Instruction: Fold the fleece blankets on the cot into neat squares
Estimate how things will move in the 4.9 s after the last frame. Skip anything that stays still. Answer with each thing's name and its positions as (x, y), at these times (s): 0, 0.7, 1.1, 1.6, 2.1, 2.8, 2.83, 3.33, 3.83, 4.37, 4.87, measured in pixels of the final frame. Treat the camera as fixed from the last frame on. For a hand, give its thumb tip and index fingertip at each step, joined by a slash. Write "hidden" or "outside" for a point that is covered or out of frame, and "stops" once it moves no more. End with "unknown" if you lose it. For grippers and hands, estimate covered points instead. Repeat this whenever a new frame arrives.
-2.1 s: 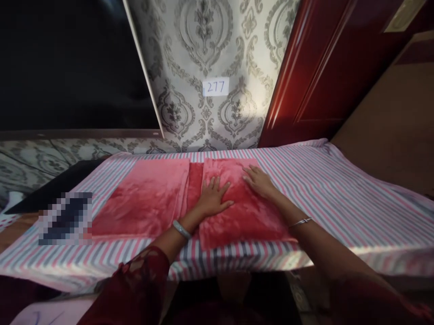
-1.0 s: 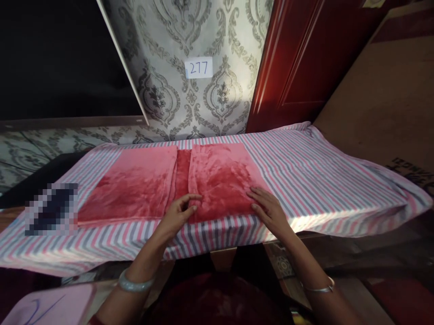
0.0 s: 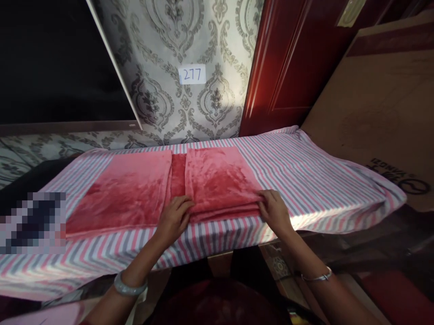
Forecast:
left hand: (187, 211)/(195, 206) (187, 211)/(195, 205) (194, 215)/(199, 205) (188, 218)/(197, 208) (210, 205)/(208, 188) (166, 191)/(165, 186) (161, 190)/(159, 188) (163, 201)/(165, 204) (176, 194)/(173, 179) (111, 188)/(107, 182) unknown
right hand: (260, 201)/(254, 196) (266, 202)/(262, 197) (269, 203)/(264, 200) (269, 208)/(265, 200) (228, 196)/(227, 182) (229, 198)/(228, 184) (229, 198)/(228, 184) (230, 198)/(228, 185) (230, 198)/(229, 185) (228, 194)/(227, 183) (158, 232)/(153, 208)

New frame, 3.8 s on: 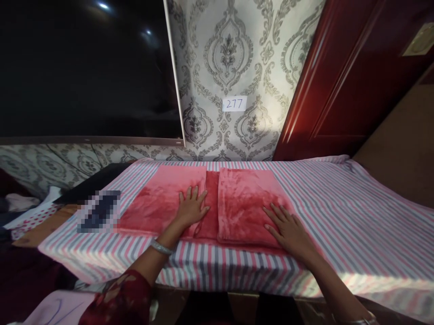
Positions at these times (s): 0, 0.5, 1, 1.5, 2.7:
pink-red fleece blanket: (211, 204) (211, 204) (210, 204) (211, 200) (248, 204)
left hand: (208, 208)/(206, 192) (157, 191)/(153, 185) unknown
right hand: (265, 225)/(263, 209) (263, 219)/(260, 207) (192, 243)/(188, 217) (203, 208)/(201, 191) (286, 196)/(282, 185)

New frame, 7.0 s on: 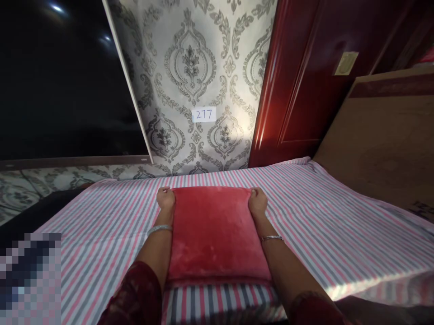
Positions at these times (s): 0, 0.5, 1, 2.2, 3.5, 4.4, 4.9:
left hand: (169, 192)/(169, 188) (176, 188)/(177, 187) (174, 188)/(176, 188) (166, 233)/(161, 221) (159, 241)/(152, 230) (168, 257)/(160, 240) (165, 261)/(165, 247)
right hand: (254, 191)/(250, 189) (250, 190)/(245, 187) (251, 191)/(246, 189) (274, 242)/(270, 223) (274, 243)/(266, 227) (278, 250)/(273, 233) unknown

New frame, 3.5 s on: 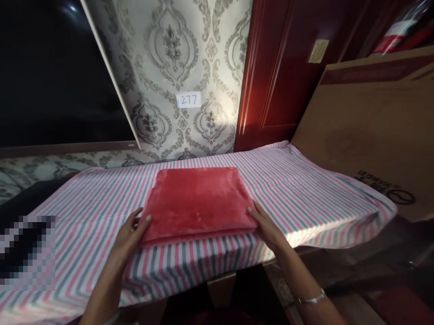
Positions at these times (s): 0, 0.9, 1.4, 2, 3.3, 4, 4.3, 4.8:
pink-red fleece blanket: (199, 202) (205, 204) (202, 206) (199, 205) (202, 209) (202, 211) (198, 212) (196, 211)
left hand: (151, 214)/(144, 209) (159, 224)/(152, 215) (156, 225)/(156, 219) (151, 226)/(154, 228) (196, 179)/(188, 174) (181, 178)/(173, 174) (159, 183)/(158, 183) (163, 178)/(163, 180)

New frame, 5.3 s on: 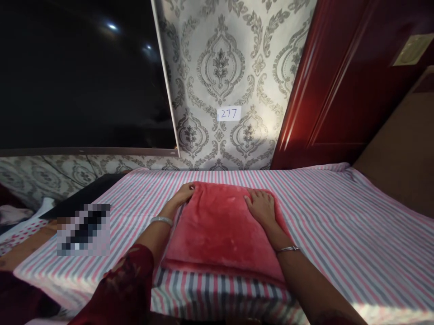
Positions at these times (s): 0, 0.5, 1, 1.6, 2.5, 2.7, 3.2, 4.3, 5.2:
left hand: (201, 192)/(200, 190) (203, 186)/(202, 186) (205, 186)/(203, 186) (197, 190)/(192, 181) (193, 222)/(189, 197) (195, 238)/(191, 211) (183, 247)/(190, 235) (222, 193)/(219, 177) (222, 190)/(219, 184)
right hand: (247, 197)/(249, 190) (247, 196)/(248, 189) (247, 195)/(248, 190) (248, 196)/(249, 190) (248, 197)/(249, 191) (249, 197)/(250, 191) (248, 197)/(250, 191) (262, 196)/(261, 187) (269, 191)/(267, 190)

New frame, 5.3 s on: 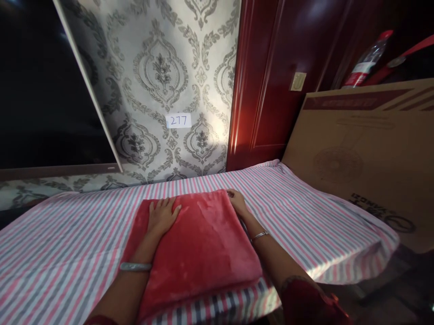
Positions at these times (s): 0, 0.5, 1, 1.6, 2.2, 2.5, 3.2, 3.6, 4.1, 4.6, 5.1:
left hand: (178, 206)/(175, 199) (178, 206)/(175, 199) (179, 206)/(176, 199) (180, 205)/(176, 199) (181, 204)/(177, 199) (182, 204)/(177, 198) (157, 248)/(156, 228) (162, 253)/(163, 228) (166, 267)/(163, 238) (178, 198)/(176, 188) (178, 204)/(174, 201)
right hand: (223, 195)/(222, 194) (227, 193)/(227, 195) (231, 197)/(233, 204) (231, 211)/(235, 217) (245, 237)/(255, 247) (254, 254)/(260, 262) (256, 273)/(257, 268) (254, 254)/(249, 235) (219, 258)/(219, 231) (200, 192)/(201, 188) (199, 202)/(201, 200)

